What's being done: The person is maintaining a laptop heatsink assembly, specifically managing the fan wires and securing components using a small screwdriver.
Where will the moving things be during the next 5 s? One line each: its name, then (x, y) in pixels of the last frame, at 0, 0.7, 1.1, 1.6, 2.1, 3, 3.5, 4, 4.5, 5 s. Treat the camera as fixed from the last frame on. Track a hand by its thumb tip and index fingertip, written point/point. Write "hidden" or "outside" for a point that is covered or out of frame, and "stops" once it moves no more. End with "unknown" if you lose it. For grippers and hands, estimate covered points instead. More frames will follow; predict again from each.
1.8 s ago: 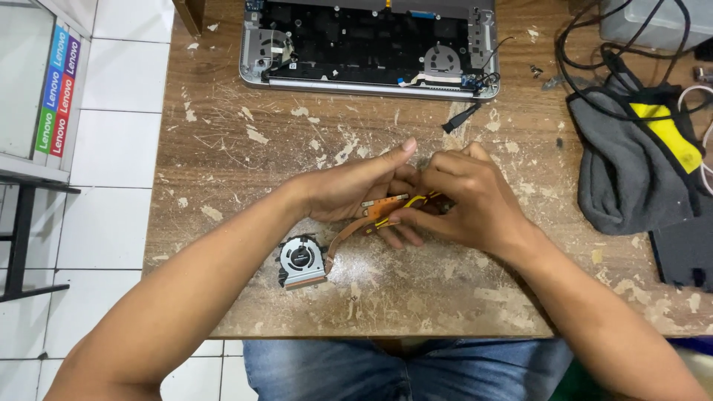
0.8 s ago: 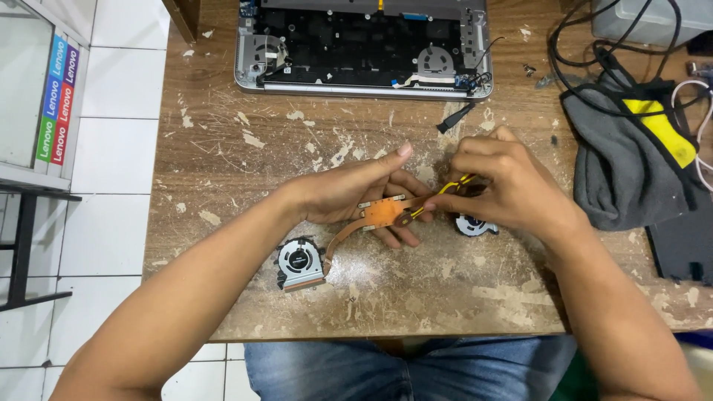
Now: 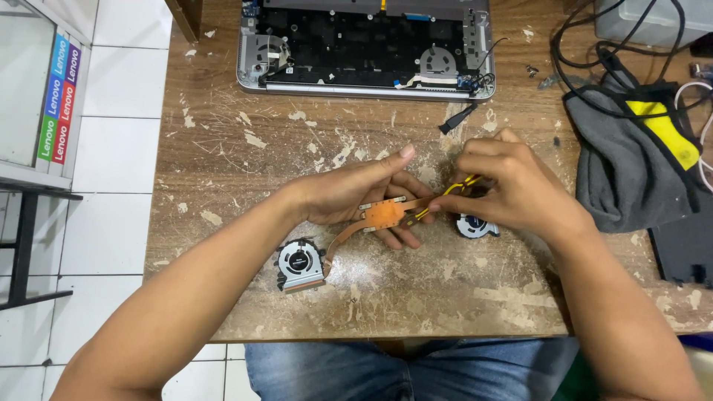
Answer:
yellow and black toothbrush: (457, 186) (441, 190) (457, 187) (464, 186) (465, 189) (435, 187) (427, 192) (441, 179) (458, 175) (471, 173)
right hand: (436, 210)/(456, 193) (423, 211)/(445, 193) (439, 211)/(455, 194) (444, 212)/(460, 192) (445, 215)/(481, 197) (417, 217)/(437, 193) (409, 219)/(432, 196) (419, 202)/(434, 180) (434, 194)/(458, 181) (445, 190)/(476, 182)

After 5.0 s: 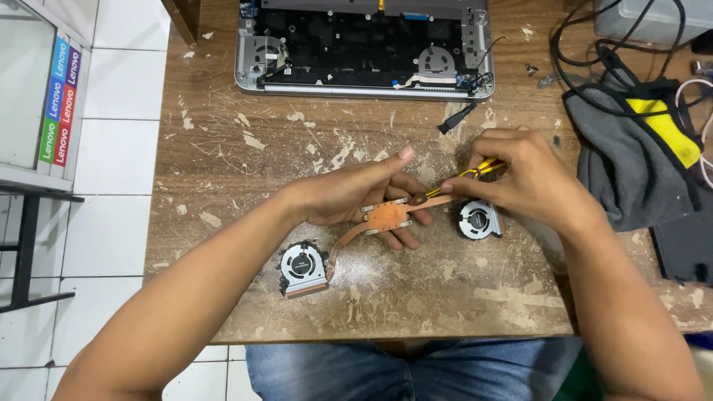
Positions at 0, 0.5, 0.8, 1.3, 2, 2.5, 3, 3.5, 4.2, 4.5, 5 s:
yellow and black toothbrush: (470, 173) (452, 179) (430, 188) (452, 174) (471, 172) (470, 175) (458, 185) (451, 188) (440, 191) (433, 193) (452, 190)
left hand: (410, 151)/(437, 193) (410, 153)/(437, 204) (407, 150)/(432, 210) (410, 150)/(439, 198) (410, 149)/(436, 188) (410, 151)/(437, 198) (409, 153)/(440, 203) (409, 150)/(439, 206) (407, 149)/(435, 208) (408, 152)/(432, 211) (409, 152)/(437, 203)
right hand: (445, 190)/(476, 182) (430, 198)/(450, 186) (409, 212)/(431, 196) (430, 191)/(448, 179) (447, 190)/(474, 182) (447, 193)/(470, 187) (438, 208)/(457, 198) (436, 207)/(449, 198) (421, 218)/(441, 198) (415, 226)/(429, 201) (431, 217)/(460, 202)

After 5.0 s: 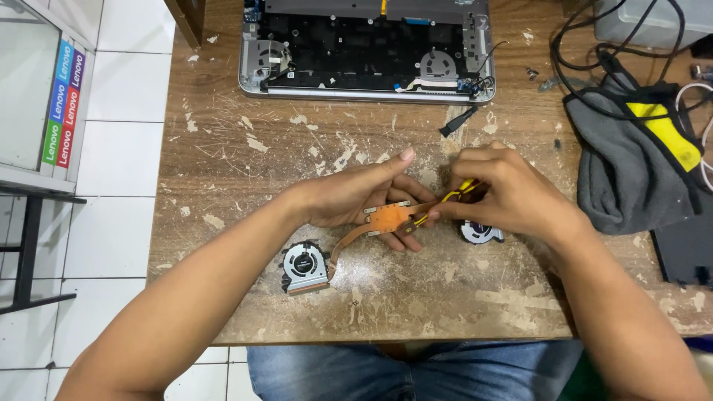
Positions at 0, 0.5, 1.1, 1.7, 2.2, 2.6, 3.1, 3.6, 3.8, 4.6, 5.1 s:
yellow and black toothbrush: (455, 194) (461, 190) (447, 193) (426, 191) (429, 189) (424, 182) (419, 193) (423, 200) (428, 198) (419, 198) (429, 191)
left hand: (413, 157)/(440, 206) (413, 155)/(441, 205) (414, 153)/(441, 207) (414, 151)/(431, 211) (415, 139)/(428, 200) (408, 139)/(423, 192) (410, 140)/(425, 195) (409, 141)/(420, 189) (410, 140)/(423, 189) (403, 142)/(415, 185) (410, 142)/(428, 195)
right hand: (434, 221)/(463, 206) (440, 215)/(476, 203) (427, 220)/(453, 202) (405, 217)/(433, 194) (408, 213)/(429, 192) (401, 201)/(429, 183) (399, 214)/(424, 196) (405, 224)/(422, 200) (412, 221)/(427, 201) (399, 218)/(423, 201) (408, 212)/(438, 194)

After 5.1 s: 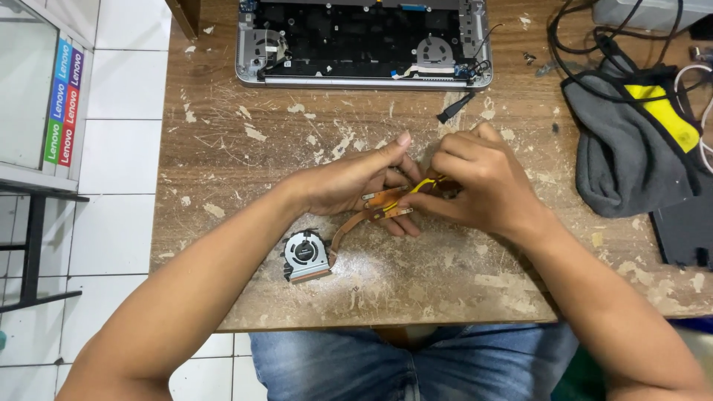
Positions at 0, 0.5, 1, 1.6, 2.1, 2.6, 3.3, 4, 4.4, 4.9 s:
yellow and black toothbrush: (428, 182) (434, 183) (463, 173) (447, 178) (455, 161) (449, 176) (450, 170) (463, 159) (452, 162) (435, 168)
right hand: (407, 203)/(436, 184) (418, 207)/(434, 185) (445, 199)/(463, 177) (428, 202)/(448, 182) (427, 180)/(456, 162) (431, 199)/(449, 178) (433, 194)/(453, 173) (435, 176)/(463, 162) (426, 181)/(452, 166) (412, 184)/(434, 172)

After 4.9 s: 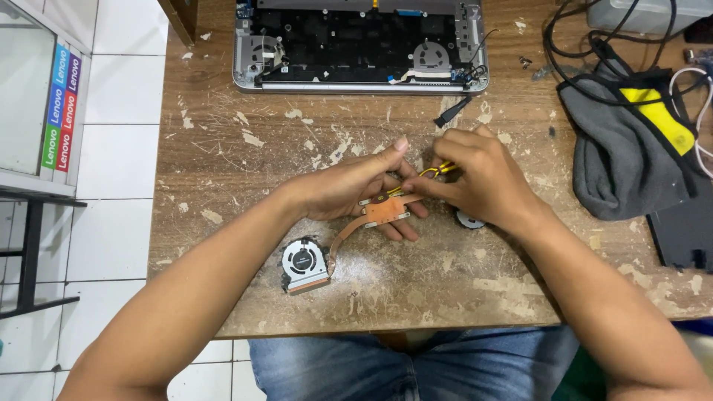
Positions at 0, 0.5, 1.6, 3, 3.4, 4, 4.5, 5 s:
copper heatsink assembly with two fans: (384, 211) (384, 211) (384, 208) (381, 208) (383, 207) (386, 205) (387, 194) (387, 195)
yellow and black toothbrush: (431, 170) (419, 177) (413, 194) (435, 185) (445, 181) (453, 175) (460, 166) (467, 168)
right hand: (409, 186)/(431, 174) (397, 198)/(426, 180) (394, 212)/(416, 195) (420, 211)/(443, 189) (428, 206)/(446, 185) (434, 202)/(455, 181) (438, 189)/(464, 164) (444, 189)/(474, 168)

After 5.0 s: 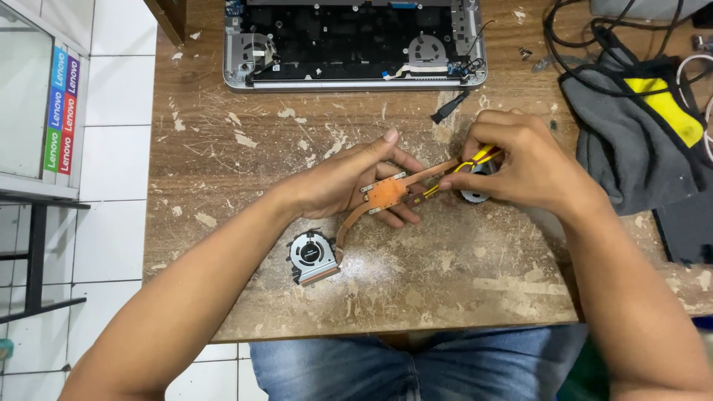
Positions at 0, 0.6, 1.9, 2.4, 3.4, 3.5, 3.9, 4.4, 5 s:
yellow and black toothbrush: (468, 164) (433, 171) (421, 187) (426, 183) (451, 170) (452, 169) (460, 164) (472, 147) (447, 152)
right hand: (444, 186)/(475, 164) (412, 195)/(432, 171) (401, 217)/(420, 181) (405, 207)/(428, 180) (428, 196)/(458, 171) (428, 197)/(462, 172) (435, 190)/(471, 161) (444, 166)/(480, 148) (421, 167)/(450, 159)

